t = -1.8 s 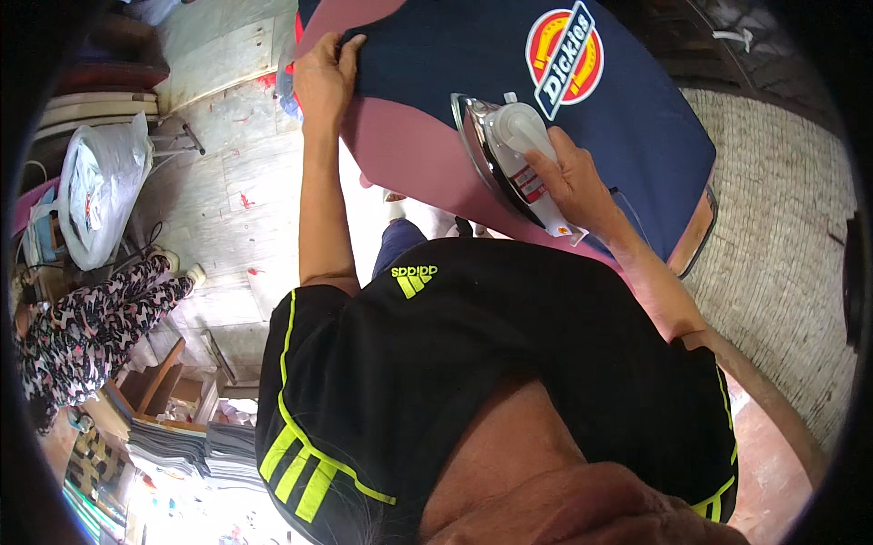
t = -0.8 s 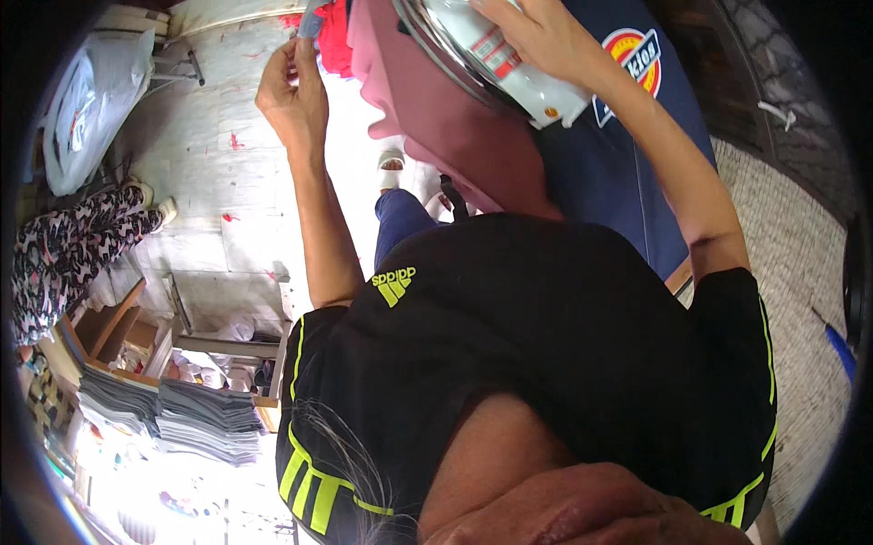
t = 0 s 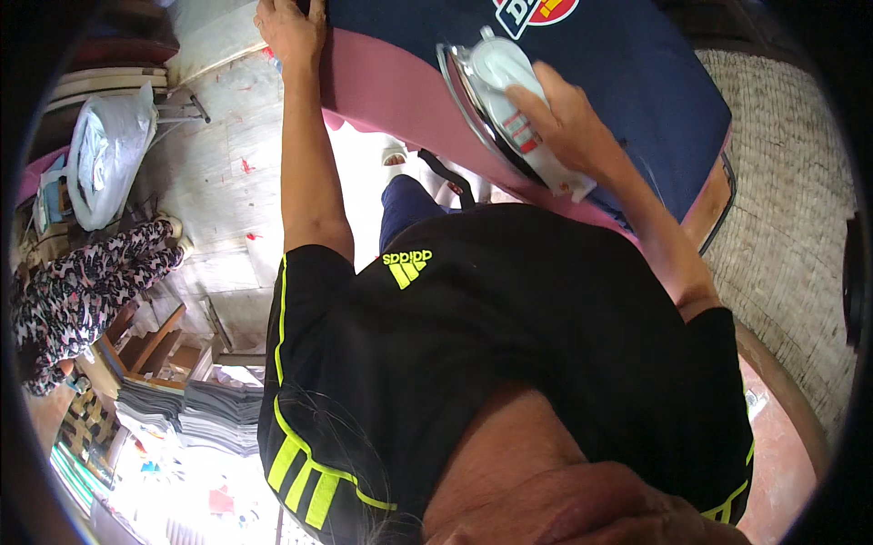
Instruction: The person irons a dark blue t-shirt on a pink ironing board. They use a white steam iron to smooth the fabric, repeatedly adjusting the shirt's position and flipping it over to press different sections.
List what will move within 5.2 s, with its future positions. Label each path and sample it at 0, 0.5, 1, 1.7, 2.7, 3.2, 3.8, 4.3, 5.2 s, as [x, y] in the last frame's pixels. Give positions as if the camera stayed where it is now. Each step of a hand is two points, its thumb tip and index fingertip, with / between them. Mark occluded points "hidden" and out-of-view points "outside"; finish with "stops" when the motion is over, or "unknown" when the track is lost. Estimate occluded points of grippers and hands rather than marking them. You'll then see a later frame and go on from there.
white steam iron: [511, 120] [453, 44] outside outside [554, 80] [563, 109] [531, 117] [572, 100] [662, 89]
dark blue sleeveless Dickies t-shirt: [580, 61] [556, 41] [527, 19] [491, 22] [507, 27] [524, 51] [567, 76] [535, 37] [546, 35]
left hand: outside outside [313, 14]/[308, 23] [289, 13]/[292, 10] [456, 54]/[454, 11] [471, 113]/[470, 100] [459, 102]/[453, 92] [462, 85]/[460, 74] [574, 98]/[592, 50]
right hand: [509, 91]/[522, 91] [439, 18]/[462, 24] outside outside [568, 96]/[585, 88] [565, 101]/[575, 98] [515, 84]/[529, 84] [586, 75]/[581, 94] [680, 56]/[682, 65]

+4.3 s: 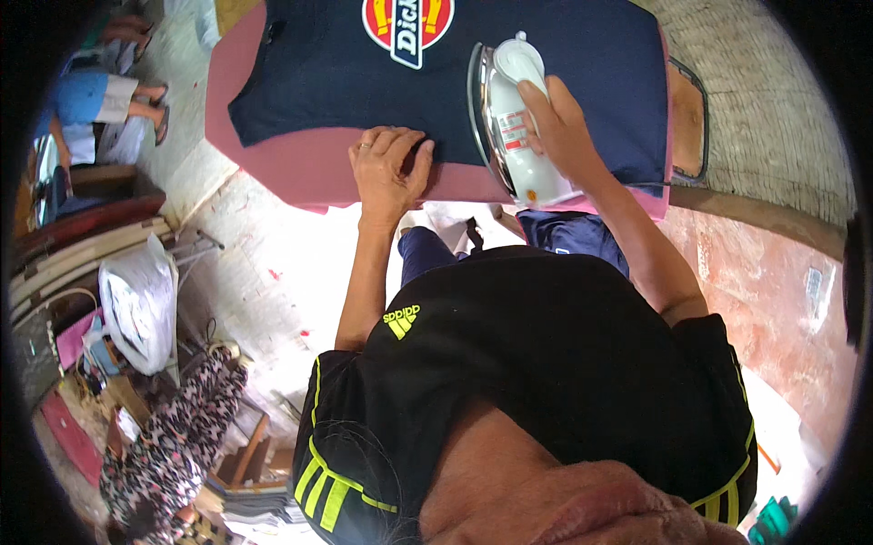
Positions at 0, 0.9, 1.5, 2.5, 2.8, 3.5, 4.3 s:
white steam iron: [518, 125] [591, 58] [668, 110] [629, 182] [676, 193] [693, 148] [707, 141]
dark blue sleeveless Dickies t-shirt: [461, 82] [471, 66] [521, 75] [543, 84] [548, 68] [567, 83] [574, 85]
left hand: [427, 147]/[420, 137] [525, 105]/[516, 51] [572, 184]/[598, 139] [542, 187]/[536, 128] [539, 185]/[537, 127] [647, 126]/[659, 126] [658, 104]/[672, 100]
right hand: [520, 88]/[526, 105] [591, 9]/[598, 15] [693, 45]/[692, 56] [626, 210]/[625, 194] [698, 177]/[686, 173] [709, 113]/[720, 112] [628, 187]/[623, 183]

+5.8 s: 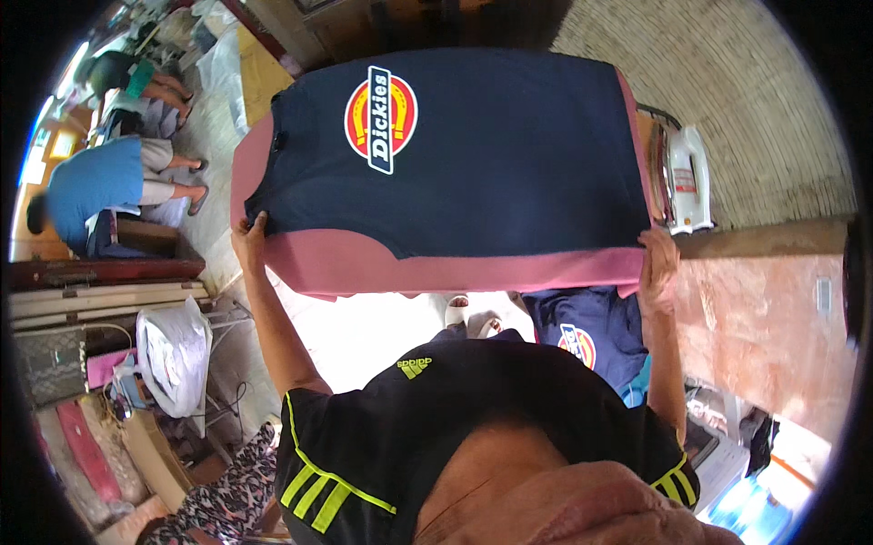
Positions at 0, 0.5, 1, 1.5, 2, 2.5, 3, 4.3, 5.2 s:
dark blue sleeveless Dickies t-shirt: [457, 150] [473, 182] [461, 212] [457, 204] [458, 199] [445, 209] [407, 202] [414, 189] [410, 187]
left hand: [262, 211]/[255, 218] [236, 245]/[234, 251] [271, 287]/[263, 290] [282, 143]/[269, 152] [280, 141]/[278, 151] [268, 150]/[266, 141] [278, 172]/[269, 161] [322, 131]/[291, 124] [321, 124]/[290, 120]
right hand: [649, 247]/[643, 236] [689, 284]/[686, 276] [639, 323]/[636, 314] [478, 115]/[474, 105] [420, 79]/[418, 76] [342, 109]/[337, 93] [286, 132]/[275, 126] [293, 119]/[287, 117] [322, 128]/[304, 119]

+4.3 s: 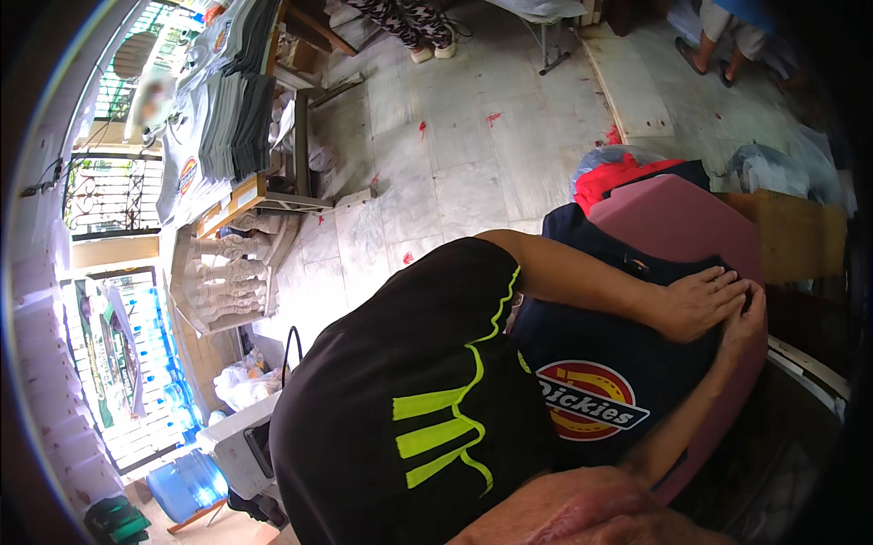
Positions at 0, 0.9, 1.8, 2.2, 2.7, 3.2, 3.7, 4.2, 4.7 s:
dark blue sleeveless Dickies t-shirt: [600, 375] [603, 372] [614, 402] [625, 396] [640, 385] [642, 362] [643, 366] [649, 356] [614, 404]
left hand: [708, 329]/[737, 300] [716, 327]/[741, 293] [714, 329]/[740, 294] [718, 334]/[745, 296] [655, 338]/[691, 318] [472, 296]/[484, 285] [441, 316]/[453, 305] [403, 280]/[417, 266] [390, 262]/[406, 249]
right hand: [741, 289]/[747, 280] [711, 333]/[732, 316] [665, 434]/[688, 432] [669, 435]/[691, 432] [672, 433]/[693, 431] [686, 419]/[706, 419] [686, 431]/[710, 429] [617, 437]/[636, 446] [594, 452]/[614, 461]

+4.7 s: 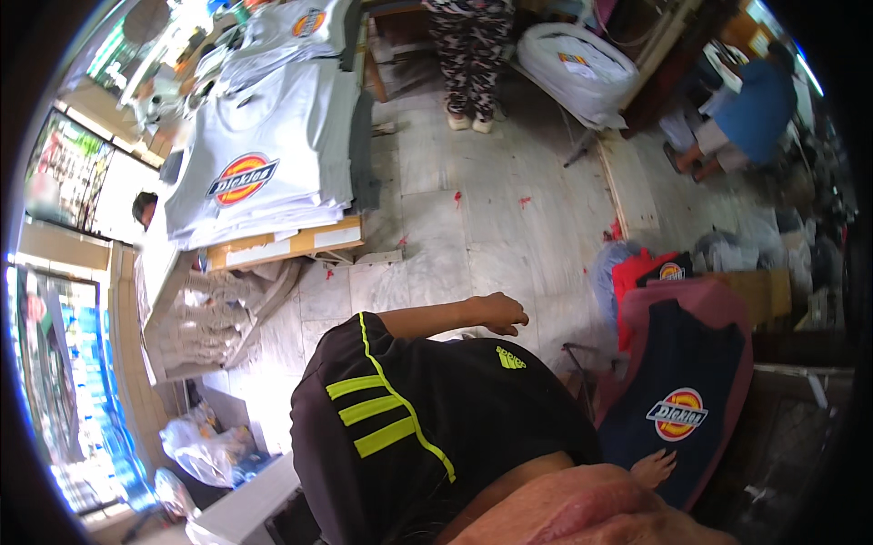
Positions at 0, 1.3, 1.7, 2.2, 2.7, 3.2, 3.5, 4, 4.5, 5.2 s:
dark blue sleeveless Dickies t-shirt: [671, 416] [643, 436] [644, 435] [655, 432] [602, 404] [603, 420] [609, 431] [624, 433] [636, 432] [634, 461]
left hand: [514, 336]/[522, 324] [700, 439]/[711, 436] [713, 419]/[715, 427] [738, 347]/[739, 333] [734, 293]/[738, 294] [748, 325]/[751, 322] [738, 407]/[741, 407] [713, 442]/[728, 432] [702, 438]/[721, 428] [657, 491]/[675, 493]
right hand: [665, 450]/[676, 453] [694, 464]/[700, 462] [694, 467]/[701, 465] [711, 428]/[714, 425] [715, 408]/[717, 404] [721, 398]/[722, 394] [721, 396]/[723, 391] [726, 423]/[727, 421] [666, 494]/[670, 501] [655, 521]/[661, 531]

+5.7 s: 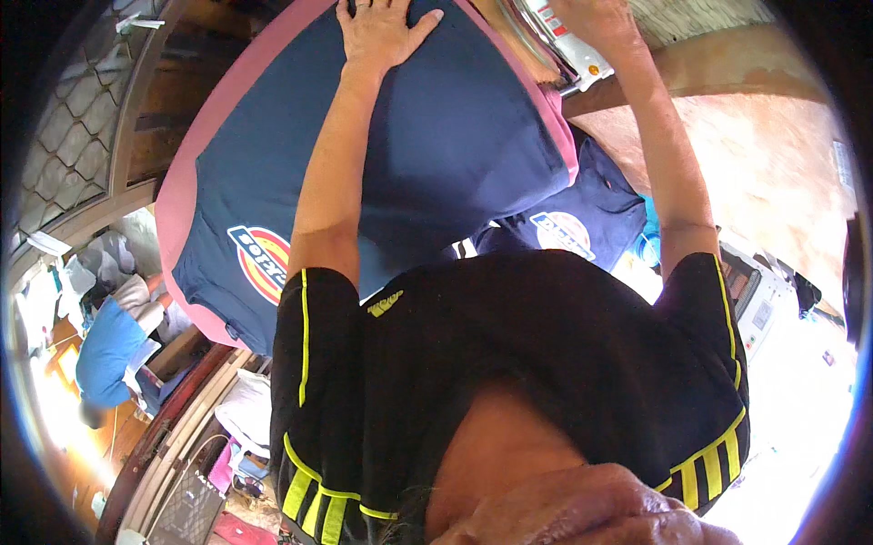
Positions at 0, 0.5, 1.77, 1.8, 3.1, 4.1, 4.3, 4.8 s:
white steam iron: [559, 34] [592, 43] [455, 53] [457, 59] [353, 100] [239, 120] [249, 120] [267, 116]
dark blue sleeveless Dickies t-shirt: [382, 170] [381, 165] [357, 175] [356, 173] [347, 192] [320, 203] [320, 201] [365, 192]
left hand: [433, 16]/outside [442, 12]/outside [326, 13]/[316, 16] [327, 12]/[317, 15] [267, 71]/[258, 80] [214, 141]/[214, 137] [213, 144]/[208, 144] [183, 247]/[174, 264]
right hand: outside outside outside outside [299, 75]/[334, 65] [217, 110]/[231, 84] [230, 108]/[237, 85] [219, 121]/[234, 94]

